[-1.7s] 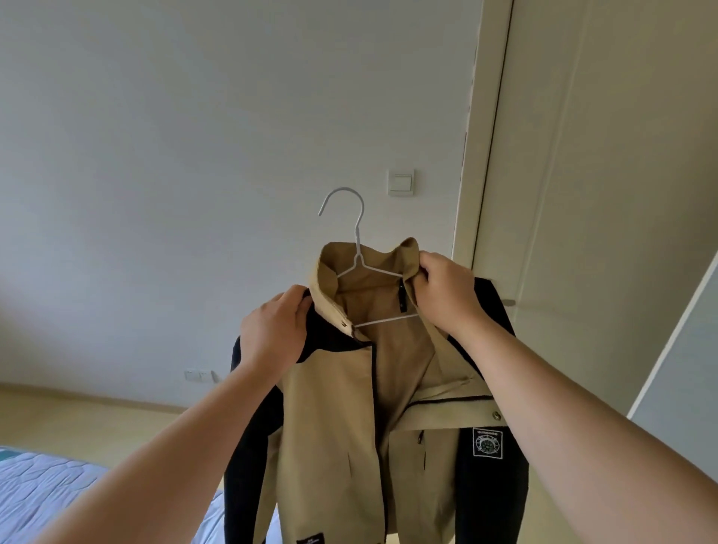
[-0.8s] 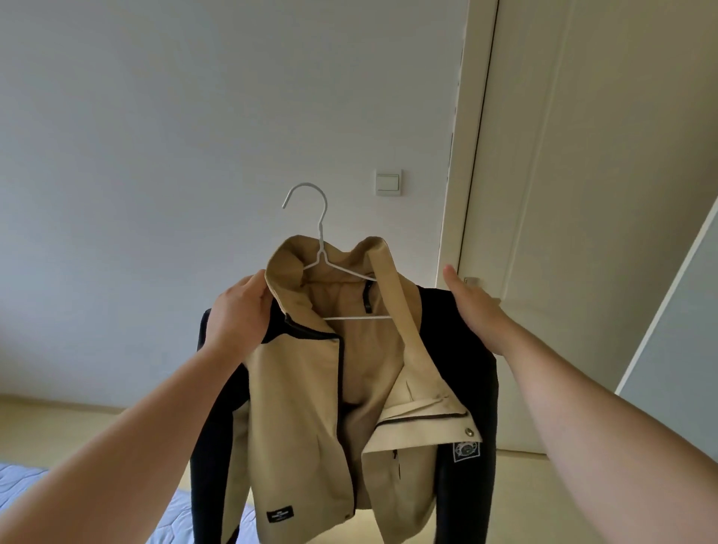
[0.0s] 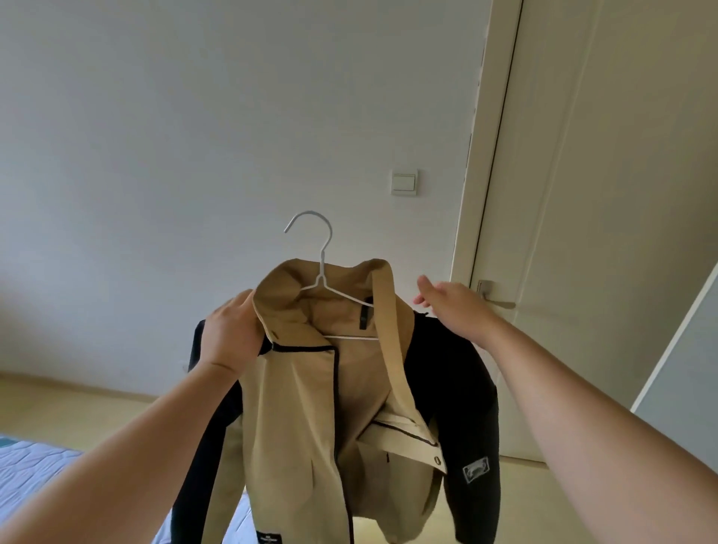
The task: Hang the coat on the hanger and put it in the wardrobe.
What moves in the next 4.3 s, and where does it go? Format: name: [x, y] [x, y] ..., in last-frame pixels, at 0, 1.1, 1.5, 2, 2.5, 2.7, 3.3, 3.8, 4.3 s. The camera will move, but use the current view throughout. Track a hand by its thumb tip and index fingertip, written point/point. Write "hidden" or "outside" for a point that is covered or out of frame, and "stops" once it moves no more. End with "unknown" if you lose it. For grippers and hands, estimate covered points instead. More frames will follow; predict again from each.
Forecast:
tan and black coat: [337, 409] [334, 430] [339, 420] [340, 416] [347, 413] [362, 395] [387, 372] [395, 380] [423, 372]
white wire hanger: [322, 280] [327, 301] [329, 302] [331, 304] [349, 291] [359, 274] [366, 265] [417, 257] [445, 259]
left hand: [245, 329]/[256, 321] [252, 343]/[261, 339] [252, 342]/[262, 336] [260, 341]/[268, 336] [285, 318]/[287, 329] [304, 314]/[304, 304] [359, 319]/[353, 290] [400, 296]/[387, 288] [431, 300]/[416, 296]
right hand: [419, 274]/[416, 308] [379, 331]/[386, 362] [406, 320]/[401, 315] [404, 332]/[397, 322] [403, 323]/[391, 328] [420, 294]/[407, 298] [427, 269]/[419, 273] [462, 315]/[479, 322] [499, 297]/[496, 272]

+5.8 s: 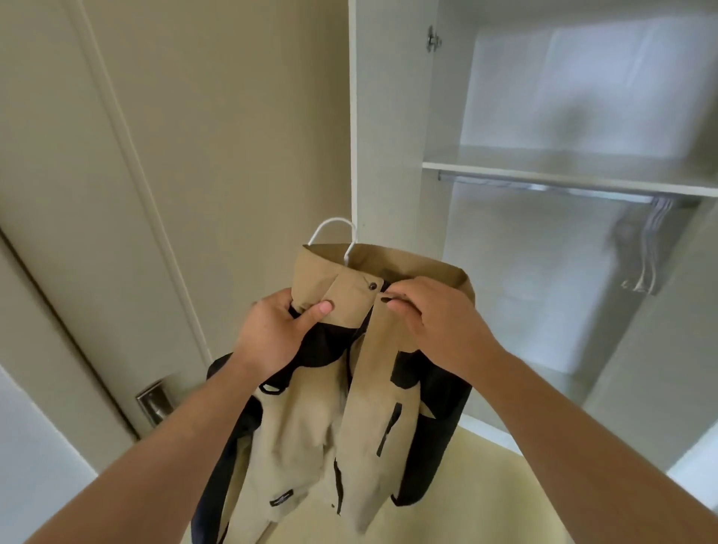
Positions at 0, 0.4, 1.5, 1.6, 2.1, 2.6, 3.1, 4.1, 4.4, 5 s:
tan and black coat: [342, 387] [373, 372] [417, 365] [417, 365] [417, 369] [417, 375] [418, 376] [417, 369] [418, 367] [424, 358]
white wire hanger: [348, 256] [380, 246] [429, 245] [426, 242] [429, 244] [429, 248] [428, 248] [430, 245] stops
left hand: [328, 303]/[317, 308] [357, 289]/[342, 302] [405, 284]/[396, 289] [403, 283]/[390, 289] [404, 284]/[391, 289] [405, 287]/[387, 297] [402, 288]/[389, 295] [403, 284]/[393, 289] [404, 284]/[392, 288] [407, 280]/[398, 280]
right hand: [392, 300]/[385, 294] [412, 285]/[407, 280] [460, 283]/[466, 286] [459, 281]/[466, 285] [460, 274]/[470, 279] [459, 278]/[466, 278] [457, 288]/[455, 281] [454, 283]/[461, 281] stops

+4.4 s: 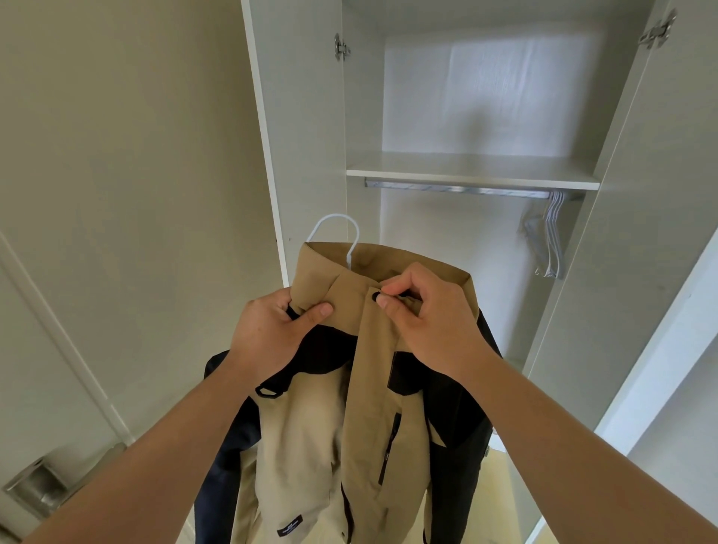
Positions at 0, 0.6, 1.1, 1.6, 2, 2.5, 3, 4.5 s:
tan and black coat: [350, 395] [356, 383] [357, 374] [359, 377] [359, 379] [360, 383] [352, 403] [376, 415]
white wire hanger: [349, 258] [351, 254] [347, 255] [346, 254] [350, 258] [355, 259] [358, 286] [367, 263]
left hand: [327, 304]/[317, 309] [330, 299]/[322, 299] [324, 296]/[312, 302] [325, 296]/[315, 300] [327, 300]/[312, 308] [332, 302]/[320, 306] [336, 308]/[322, 308] [326, 324]/[314, 325]
right hand: [379, 294]/[385, 294] [384, 295]/[386, 294] [387, 302]/[388, 295] [388, 296]/[385, 296] [386, 296]/[387, 295] [382, 286]/[392, 297] [380, 278]/[376, 298] [347, 259]/[376, 292]

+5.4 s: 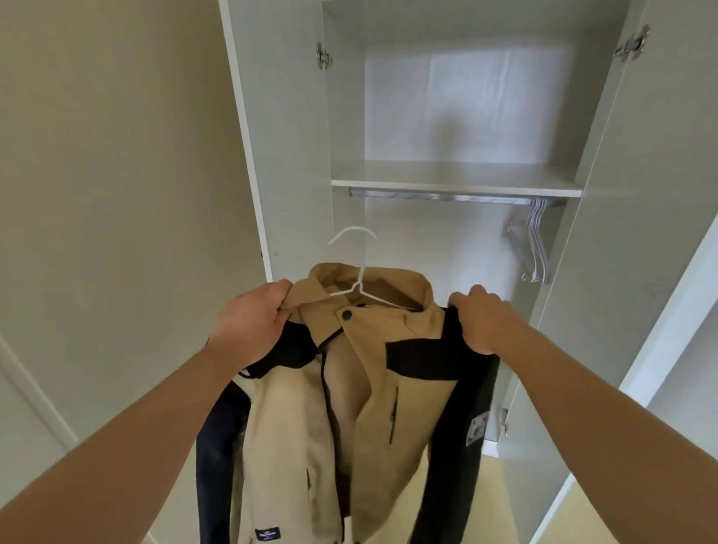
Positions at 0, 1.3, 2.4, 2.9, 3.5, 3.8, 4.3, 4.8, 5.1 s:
tan and black coat: [353, 404] [418, 313] [387, 268] [372, 255] [369, 254] [369, 259] [367, 256] [367, 250] [403, 223]
white wire hanger: [359, 285] [423, 246] [381, 216] [369, 199] [364, 203] [360, 207] [356, 205] [359, 206] [365, 206]
left hand: [289, 300]/[288, 304] [383, 258]/[380, 265] [381, 214]/[383, 220] [368, 201]/[372, 206] [363, 207]/[362, 207] [357, 214]/[358, 211] [354, 213]/[353, 210] [358, 210]/[356, 206] [386, 223]/[388, 220]
right hand: [469, 322]/[455, 305] [457, 278]/[459, 282] [390, 253]/[393, 258] unknown

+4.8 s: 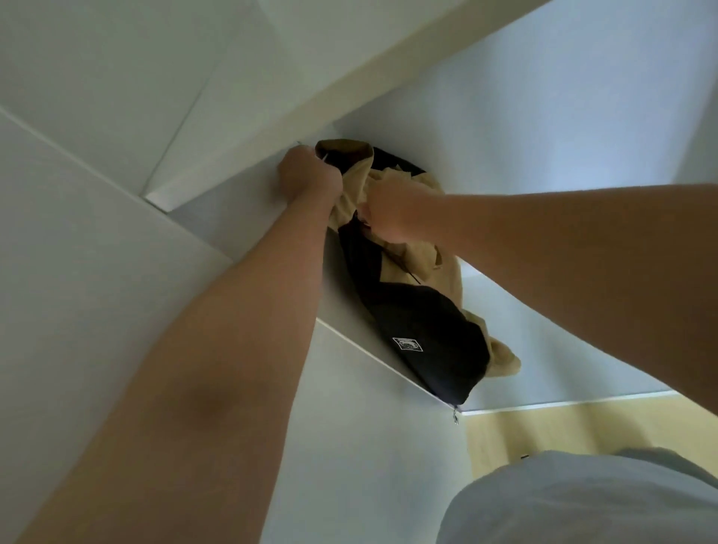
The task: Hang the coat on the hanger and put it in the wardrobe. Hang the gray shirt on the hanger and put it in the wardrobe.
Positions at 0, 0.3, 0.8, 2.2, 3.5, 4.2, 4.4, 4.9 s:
tan and black coat: [404, 275] [479, 161] [479, 161] [479, 161] [479, 161] [479, 161] [479, 161] hidden
white wire hanger: [314, 155] [329, 159] hidden hidden hidden hidden hidden hidden
left hand: [317, 165]/[309, 153] [415, 174]/[412, 158] outside outside outside outside outside unknown
right hand: [370, 212]/[377, 223] [513, 125]/[508, 171] outside outside outside outside outside unknown

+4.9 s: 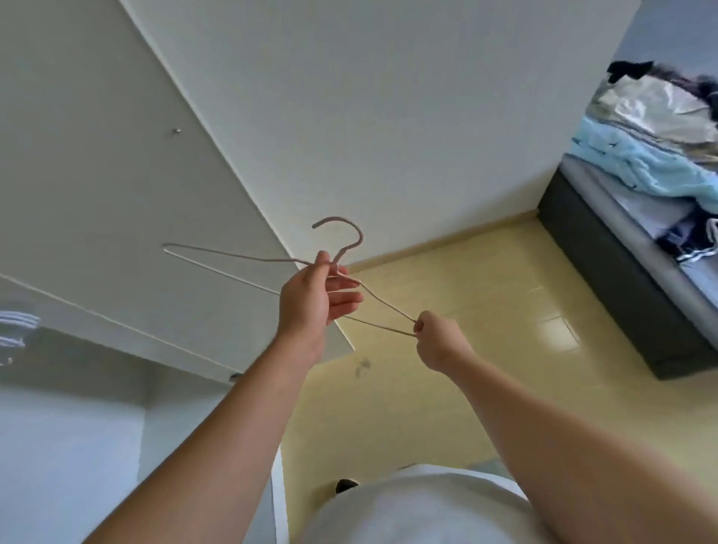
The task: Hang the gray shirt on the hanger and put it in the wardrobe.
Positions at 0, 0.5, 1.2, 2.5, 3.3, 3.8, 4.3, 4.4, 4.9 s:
pink wire hanger: [314, 283] [642, 182] outside outside outside outside outside outside outside
left hand: [324, 254]/[344, 273] [684, 162]/[689, 186] outside outside outside outside outside outside outside
right hand: [427, 338]/[417, 333] [683, 230]/[683, 225] outside outside outside outside outside outside outside

